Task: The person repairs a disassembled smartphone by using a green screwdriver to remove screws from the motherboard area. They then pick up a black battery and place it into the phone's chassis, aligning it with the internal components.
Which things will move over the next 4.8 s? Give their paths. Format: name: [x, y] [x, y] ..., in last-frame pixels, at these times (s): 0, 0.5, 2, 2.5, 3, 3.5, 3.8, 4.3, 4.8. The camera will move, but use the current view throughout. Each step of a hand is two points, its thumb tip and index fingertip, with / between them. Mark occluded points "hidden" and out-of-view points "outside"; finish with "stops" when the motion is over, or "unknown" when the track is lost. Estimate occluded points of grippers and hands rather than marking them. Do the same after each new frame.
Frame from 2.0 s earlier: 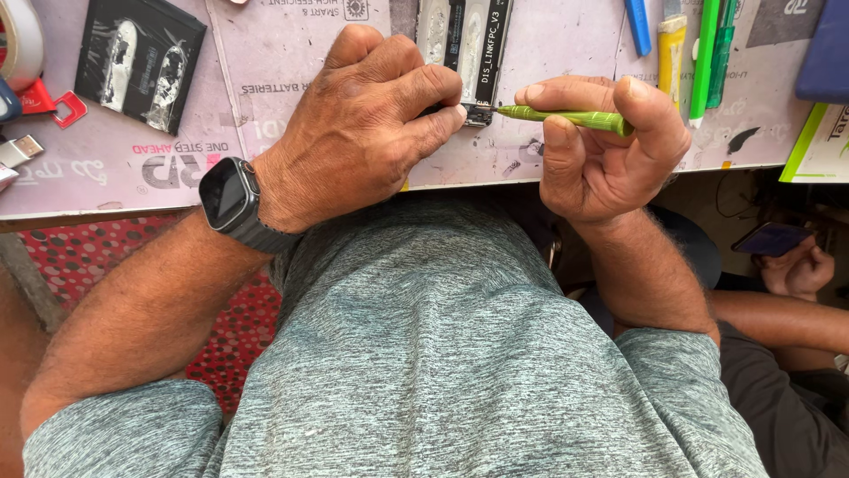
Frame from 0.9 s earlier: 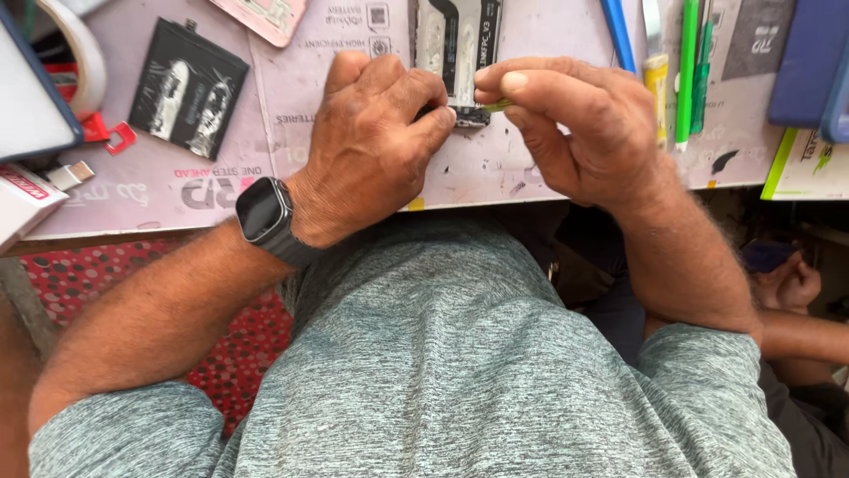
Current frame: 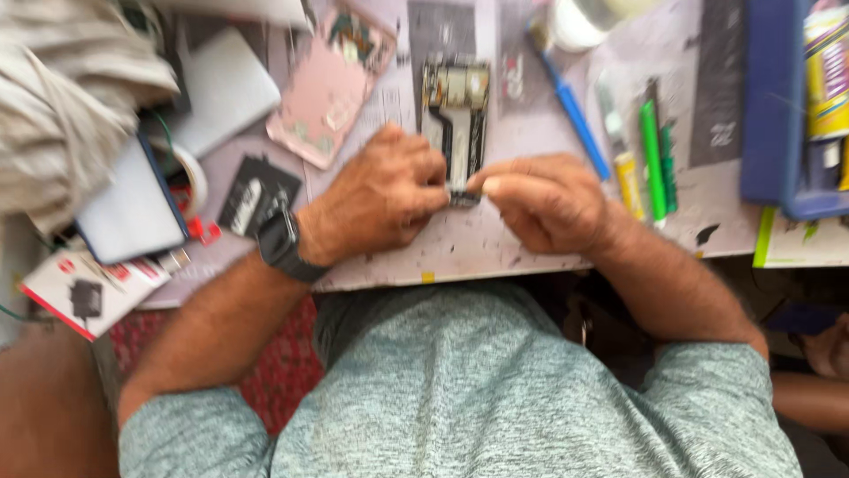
left hand: [434, 205]/[436, 206] [427, 198]/[422, 200] [436, 193]/[418, 199] [437, 193]/[423, 195] stops
right hand: [496, 194]/[495, 182] [476, 191]/[483, 186] [489, 190]/[484, 177] [484, 182]/[476, 180] [477, 187]/[473, 173] [480, 199]/[477, 172] [469, 193]/[475, 171] [469, 191]/[470, 170] [474, 178]/[472, 158]

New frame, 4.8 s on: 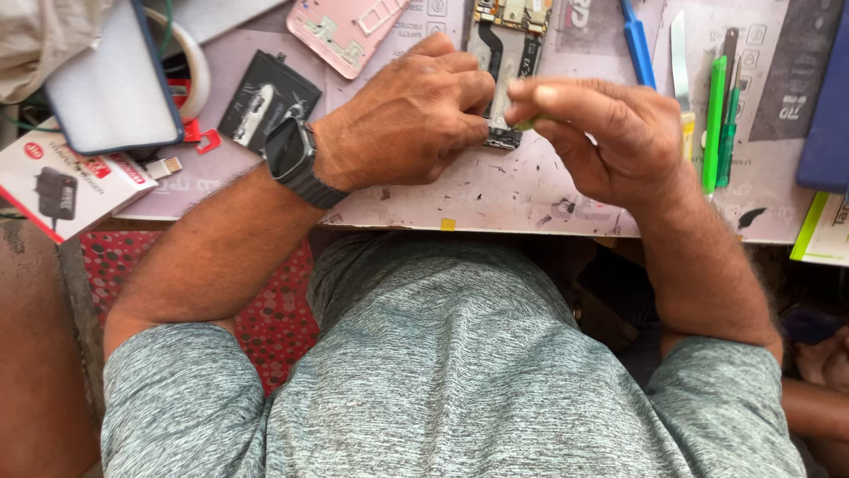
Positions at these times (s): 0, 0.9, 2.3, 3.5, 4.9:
lime green precision screwdriver: [525, 125] [550, 110] outside [601, 30] [593, 37]
left hand: [468, 144]/[471, 144] [478, 150]/[470, 150] [474, 114]/[462, 110] [494, 76]/[480, 73] [495, 77]/[475, 76]
right hand: [538, 123]/[547, 95] [522, 114]/[543, 88] outside [606, 30]/outside [575, 45]/outside

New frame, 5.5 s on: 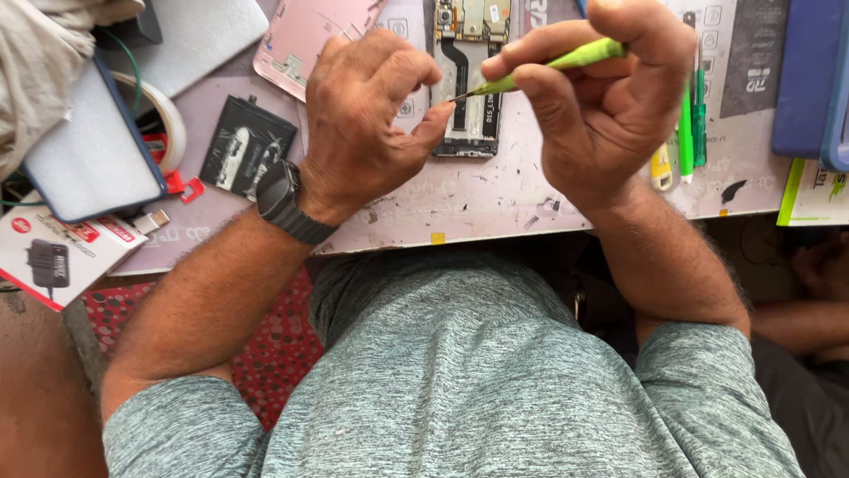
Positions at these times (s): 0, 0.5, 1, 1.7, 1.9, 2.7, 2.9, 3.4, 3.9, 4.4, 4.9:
lime green precision screwdriver: [544, 69] [566, 158] [555, 147] [535, 154] [509, 156] [510, 162] [518, 163] [514, 164] hidden hidden hidden
left hand: [445, 102]/[435, 76] [452, 152]/[461, 155] [450, 151]/[457, 155] [447, 162]/[461, 156] [445, 163]/[453, 157] [447, 163]/[454, 154] [445, 165]/[454, 155] [447, 163]/[454, 154] [447, 161]/[455, 155] [445, 162]/[454, 155] [440, 164]/[449, 158]
right hand: [533, 80]/[603, 8] [537, 165]/[566, 126] [527, 159]/[572, 119] [513, 164]/[552, 129] [517, 164]/[528, 138] [504, 176]/[520, 150] [510, 181]/[526, 146] [514, 176]/[521, 149] [515, 163]/[516, 147] [524, 163]/[521, 146] [518, 164]/[518, 134]

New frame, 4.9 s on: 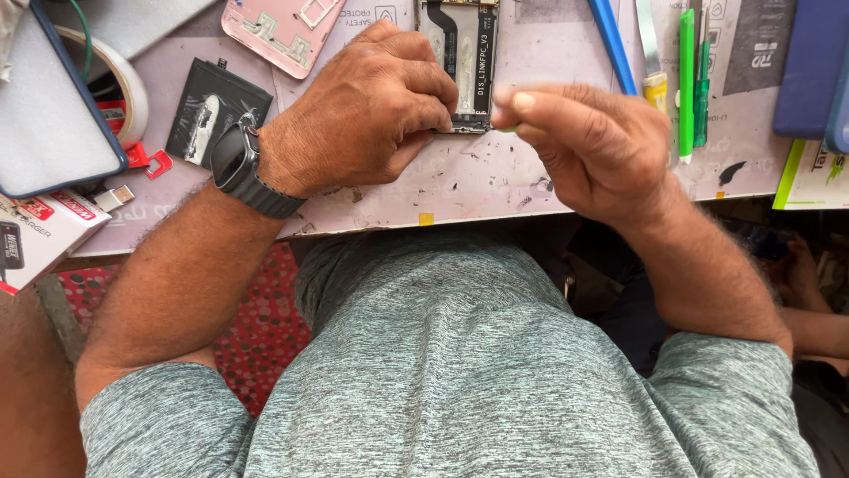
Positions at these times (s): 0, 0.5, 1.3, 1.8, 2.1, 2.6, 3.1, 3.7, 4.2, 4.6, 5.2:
lime green precision screwdriver: hidden hidden hidden outside outside outside outside outside outside outside [490, 83]
left hand: [436, 135]/[445, 128] [439, 133]/[441, 130] [435, 139]/[440, 137] [414, 73]/[396, 93] outside outside outside [417, 10]/[409, 3] [428, 22]/[405, 20] [427, 65]/[409, 28] [407, 98]/[418, 80]
right hand: [519, 131]/[519, 96] [514, 129]/[518, 104] [507, 140]/[511, 119] outside outside outside outside outside outside outside [470, 101]/[498, 34]

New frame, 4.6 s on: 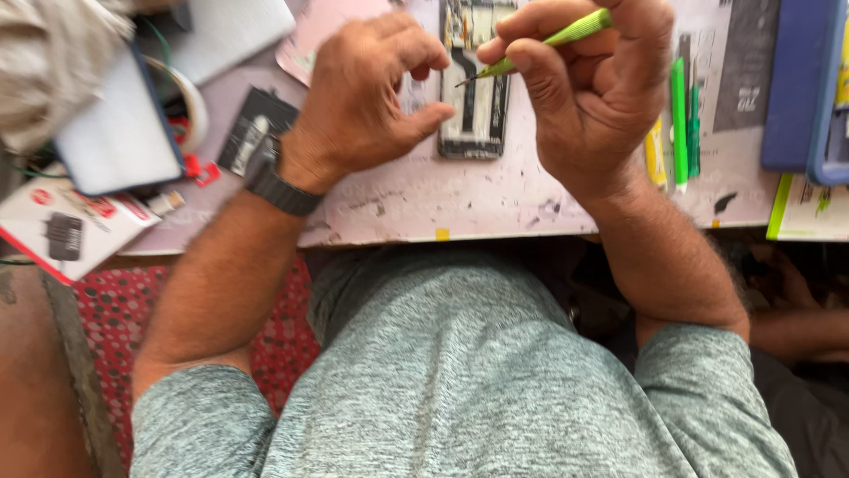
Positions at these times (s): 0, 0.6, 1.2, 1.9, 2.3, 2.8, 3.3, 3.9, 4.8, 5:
lime green precision screwdriver: [541, 45] [507, 122] [496, 121] [490, 120] [486, 121] [446, 142] [441, 147] hidden hidden hidden
opened smartphone chassis: [476, 82] [475, 85] [473, 84] [470, 84] [470, 82] [470, 82] [474, 86] [473, 60] [491, 63] [490, 65]
left hand: [449, 104]/[437, 73] [427, 131]/[438, 116] [430, 131]/[435, 114] [430, 132]/[438, 112] [430, 134]/[439, 111] [437, 133]/[432, 116] [438, 128]/[434, 118] [437, 120]/[432, 108] [443, 126]/[455, 107] [448, 127]/[452, 111]
right hand: [521, 54]/outside [487, 136]/[517, 83] [473, 135]/[501, 83] [468, 134]/[498, 81] [468, 136]/[494, 84] [447, 155]/[453, 119] [448, 157]/[437, 128] [463, 140]/[441, 130] [464, 158]/[452, 131] [463, 155]/[451, 128]

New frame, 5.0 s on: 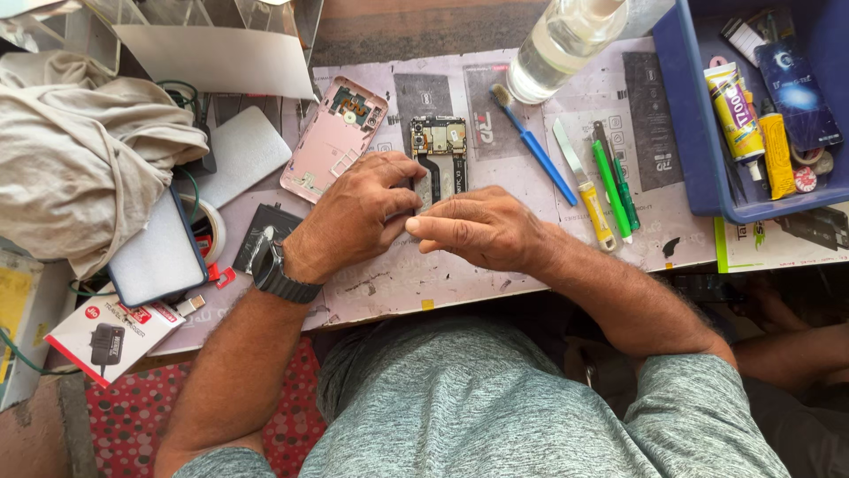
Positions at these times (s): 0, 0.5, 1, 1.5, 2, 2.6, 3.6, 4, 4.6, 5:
lime green precision screwdriver: hidden hidden hidden hidden hidden [429, 173] [282, 131] [291, 134] [392, 108] [417, 105]
left hand: [415, 220]/[416, 207] [413, 216]/[417, 204] [411, 215]/[405, 209] [410, 216]/[409, 207] [412, 216]/[405, 209] [372, 161]/[384, 163] [221, 105]/[222, 158] unknown
right hand: [427, 240]/[411, 222] [429, 229]/[406, 213] [418, 237]/[406, 218] [413, 241]/[406, 219] [418, 232]/[416, 208] [411, 182]/[415, 153] [271, 142]/[285, 136] [280, 129]/[287, 127] [387, 97]/[399, 71] [413, 96]/[427, 53]

